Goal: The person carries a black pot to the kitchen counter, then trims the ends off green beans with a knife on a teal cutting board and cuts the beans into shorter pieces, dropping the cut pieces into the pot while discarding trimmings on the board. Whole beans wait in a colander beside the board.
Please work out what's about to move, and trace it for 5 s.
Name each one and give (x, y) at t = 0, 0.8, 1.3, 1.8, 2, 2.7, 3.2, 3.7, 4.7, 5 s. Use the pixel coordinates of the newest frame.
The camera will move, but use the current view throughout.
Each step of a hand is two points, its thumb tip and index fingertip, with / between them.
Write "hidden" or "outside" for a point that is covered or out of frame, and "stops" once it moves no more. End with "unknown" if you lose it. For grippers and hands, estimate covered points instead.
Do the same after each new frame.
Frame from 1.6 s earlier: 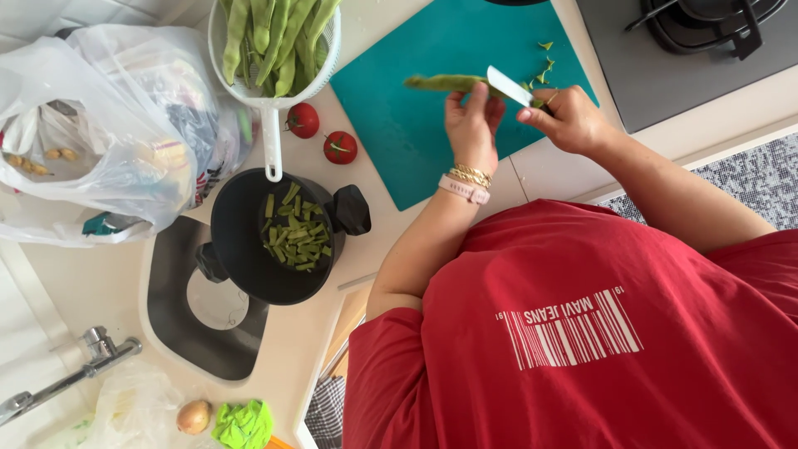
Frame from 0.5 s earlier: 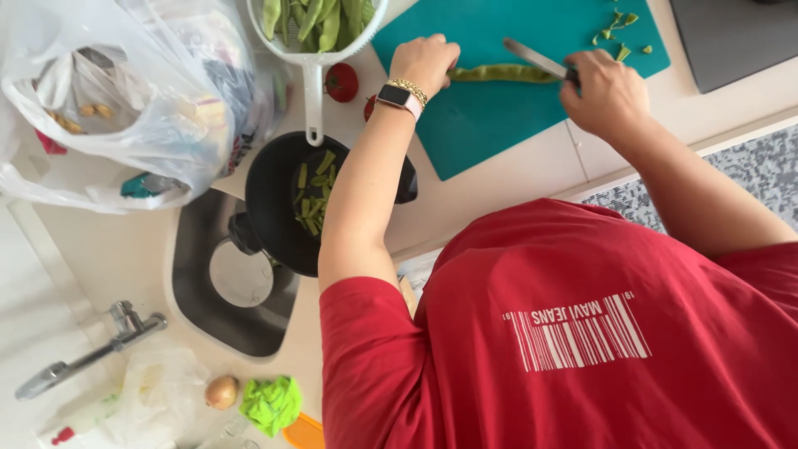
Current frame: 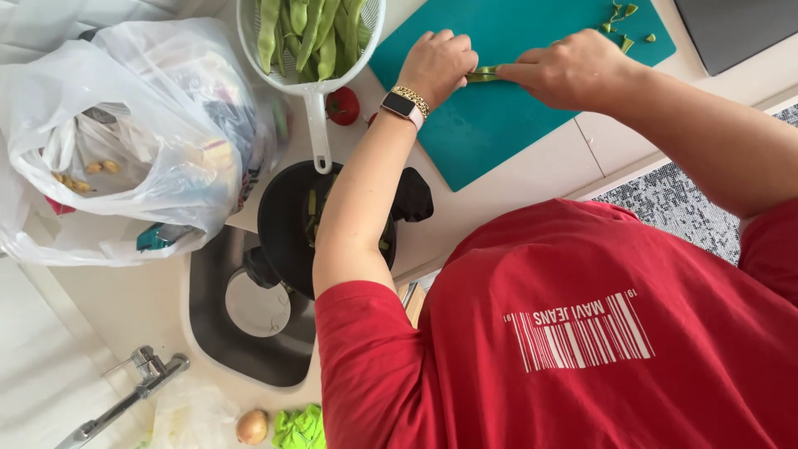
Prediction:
black-handled kitchen knife: (501, 71) (526, 67) (583, 63) (592, 63) (612, 65) (640, 32) (542, 42) (567, 76) (546, 95) (512, 85)
flat green bean pod: (486, 75) (509, 74) (525, 69) (545, 69) (545, 71) (522, 31) (520, 31) (516, 33) (496, 48) (496, 47)
left hand: (464, 79)/(464, 70) (468, 78)/(467, 70) (479, 74)/(478, 65) (536, 70)/(537, 63) (536, 70)/(537, 64) (519, 42)/(515, 28) (513, 36)/(506, 34) (513, 39)/(504, 35) (491, 64)/(479, 49) (485, 88)/(457, 65)
right hand: (521, 79)/(499, 66) (545, 72)/(529, 59) (622, 72)/(592, 55) (632, 74)/(613, 59) (657, 75)/(635, 58) (664, 66)/(662, 33) (564, 65)/(553, 42) (589, 102)/(579, 78) (566, 118)/(557, 95) (535, 110)/(526, 88)

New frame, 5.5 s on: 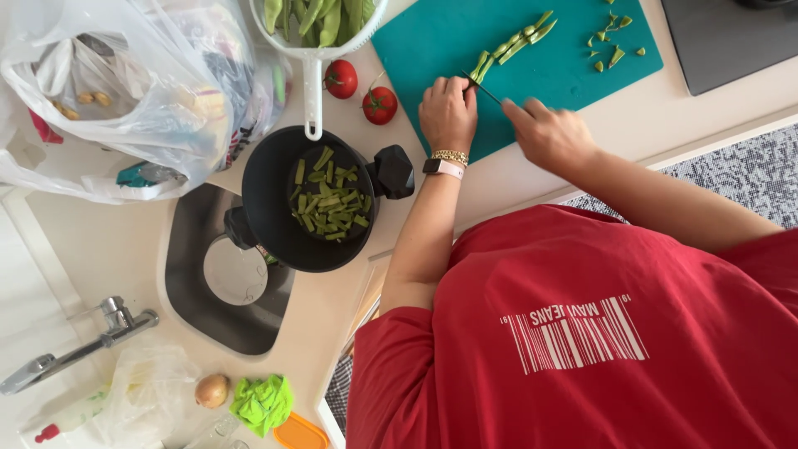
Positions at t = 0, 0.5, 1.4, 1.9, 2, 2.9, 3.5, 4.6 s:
black-handled kitchen knife: (495, 100) (522, 131) (522, 131) (522, 131) (522, 131) (541, 93) (575, 48) (583, 62)
flat green bean pod: (496, 56) (501, 53) (462, 57) hidden hidden hidden hidden hidden
flat green bean pod: hidden hidden hidden hidden hidden hidden (530, 67) (539, 47)
left hand: (473, 86)/(466, 86) (468, 61)/(454, 55) (469, 90)/(451, 92) (296, 181)/(264, 158) (290, 149)/(263, 127) outside (526, 69)/(521, 67) (501, 40)/(502, 33)
right hand: (518, 127)/(506, 103) (532, 81)/(523, 54) (456, 41)/(463, 30) (313, 178)/(297, 159) (332, 159)/(312, 141) (558, 115)/(544, 100) (586, 79)/(568, 78) (576, 101)/(587, 86)

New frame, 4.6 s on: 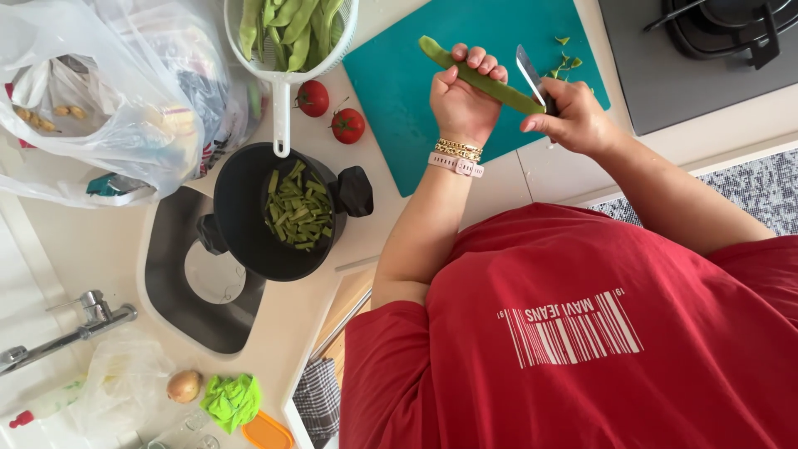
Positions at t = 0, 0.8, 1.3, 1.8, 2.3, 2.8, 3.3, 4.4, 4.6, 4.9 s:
black-handled kitchen knife: (537, 90) (557, 54) (485, 78) hidden hidden hidden (520, 109) (507, 95) (480, 94) (465, 89)
flat green bean pod: (481, 81) (459, 97) (446, 108) (424, 100) (425, 101) (452, 102) (464, 104) (460, 81) stops
left hand: (456, 68)/(458, 61) (449, 84)/(436, 70) (393, 86)/(382, 57) (409, 90)/(411, 90) (413, 92)/(414, 92) (412, 91)/(411, 94) (428, 99)/(434, 89) (467, 90)/(454, 74) (463, 87)/(455, 78) (460, 87)/(455, 84)
right hand: (525, 129)/(540, 113) (563, 64)/(581, 71) (511, 88)/(503, 58) (440, 109)/(427, 92) (440, 104)/(425, 93) (515, 122)/(487, 100) (564, 124)/(528, 99) (531, 122)/(524, 91) (503, 122)/(493, 99) (490, 118)/(479, 95)

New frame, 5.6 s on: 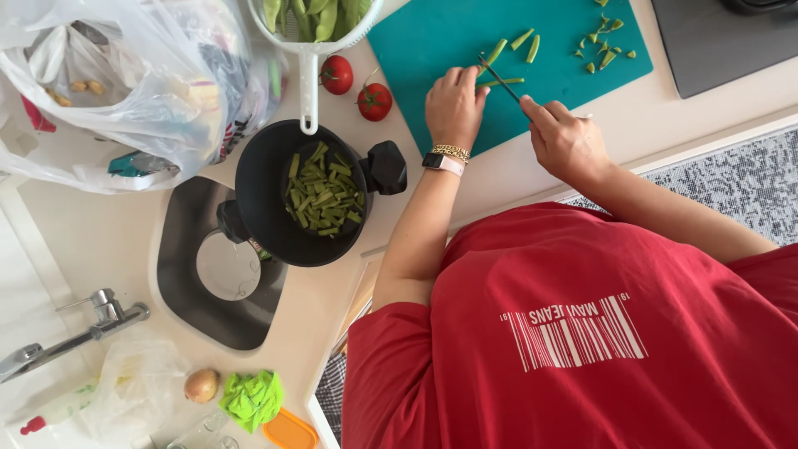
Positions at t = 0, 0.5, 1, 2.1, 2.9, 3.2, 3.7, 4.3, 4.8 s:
black-handled kitchen knife: (510, 92) (506, 94) (495, 102) (462, 102) (507, 27) (503, 36) (537, 18) (300, 121) (404, 93)
flat green bean pod: (486, 72) (491, 70) (481, 73) (489, 69) (501, 58) (505, 62) (473, 74) hidden hidden
left hand: (486, 89)/(476, 69) (480, 81)/(476, 76) (474, 95)/(458, 72) (460, 104)/(448, 97) (497, 76)/(473, 65) (494, 75)/(487, 66) (470, 69)/(457, 66) (297, 171)/(286, 152) (306, 8)/(303, 18)
right hand: (533, 120)/(525, 98) (527, 128)/(518, 100) (516, 130)/(508, 108) (492, 136)/(477, 108) (516, 67)/(519, 28) (516, 60)/(521, 39) (501, 28)/(512, 23) (310, 153)/(309, 143) (412, 110)/(399, 92)

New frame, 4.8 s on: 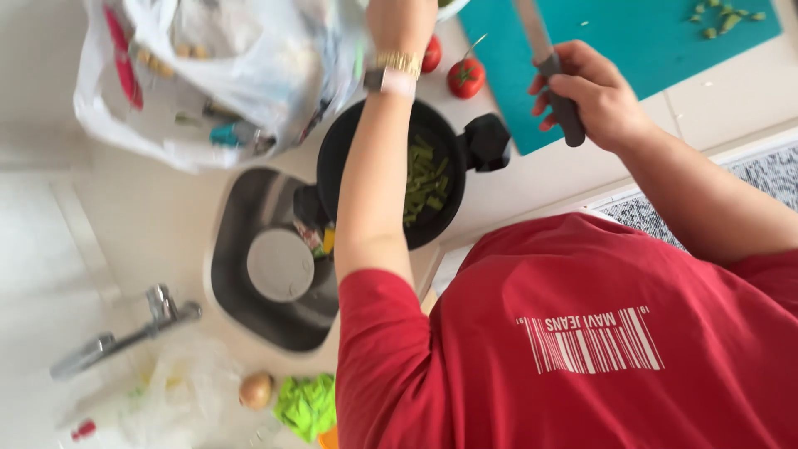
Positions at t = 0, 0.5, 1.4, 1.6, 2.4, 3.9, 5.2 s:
black-handled kitchen knife: (546, 62) (721, 65) (736, 14) (744, 17) (740, 32) (661, 38) (664, 71)
flat green bean pod: hidden hidden (671, 69) (687, 64) (631, 52) (643, 48) (623, 60)
right hand: (555, 80)/(539, 63) (707, 94)/(701, 74) (748, 70)/(723, 54) (757, 67)/(732, 57) (726, 77)/(757, 47) (692, 53)/(685, 29) (684, 93)/(676, 67)

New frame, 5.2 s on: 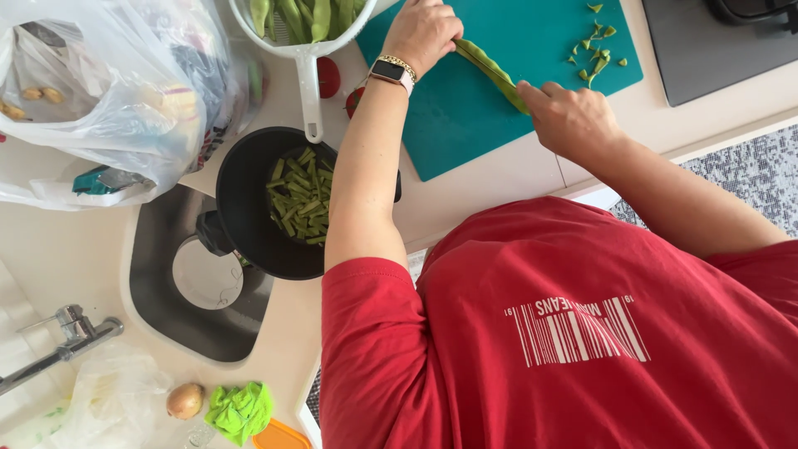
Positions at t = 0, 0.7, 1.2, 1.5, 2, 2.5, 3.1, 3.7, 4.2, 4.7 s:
black-handled kitchen knife: (512, 85) (546, 105) (609, 127) (580, 54) (542, 49) (561, 78) (510, 63) (504, 79) (519, 107) (478, 80)
flat green bean pod: (490, 69) (511, 82) (514, 70) (515, 42) (517, 40) (512, 42) (497, 51) stops
left hand: (457, 40)/(451, 37) (516, 85)/(518, 77) (512, 71)/(515, 54) (518, 48)/(510, 23) (514, 43)/(510, 35) (514, 47)/(506, 24) (488, 56)/(483, 54) (475, 68)/(464, 51) (472, 67)/(462, 54) (461, 78)/(452, 69)
right hand: (532, 106)/(522, 81) (562, 131)/(555, 105) (619, 151)/(613, 129) (598, 82)/(599, 53) (558, 77)/(553, 53) (577, 109)/(574, 87) (528, 94)/(524, 69) (523, 106)/(516, 84) (538, 133)/(530, 109) (501, 111)/(491, 85)

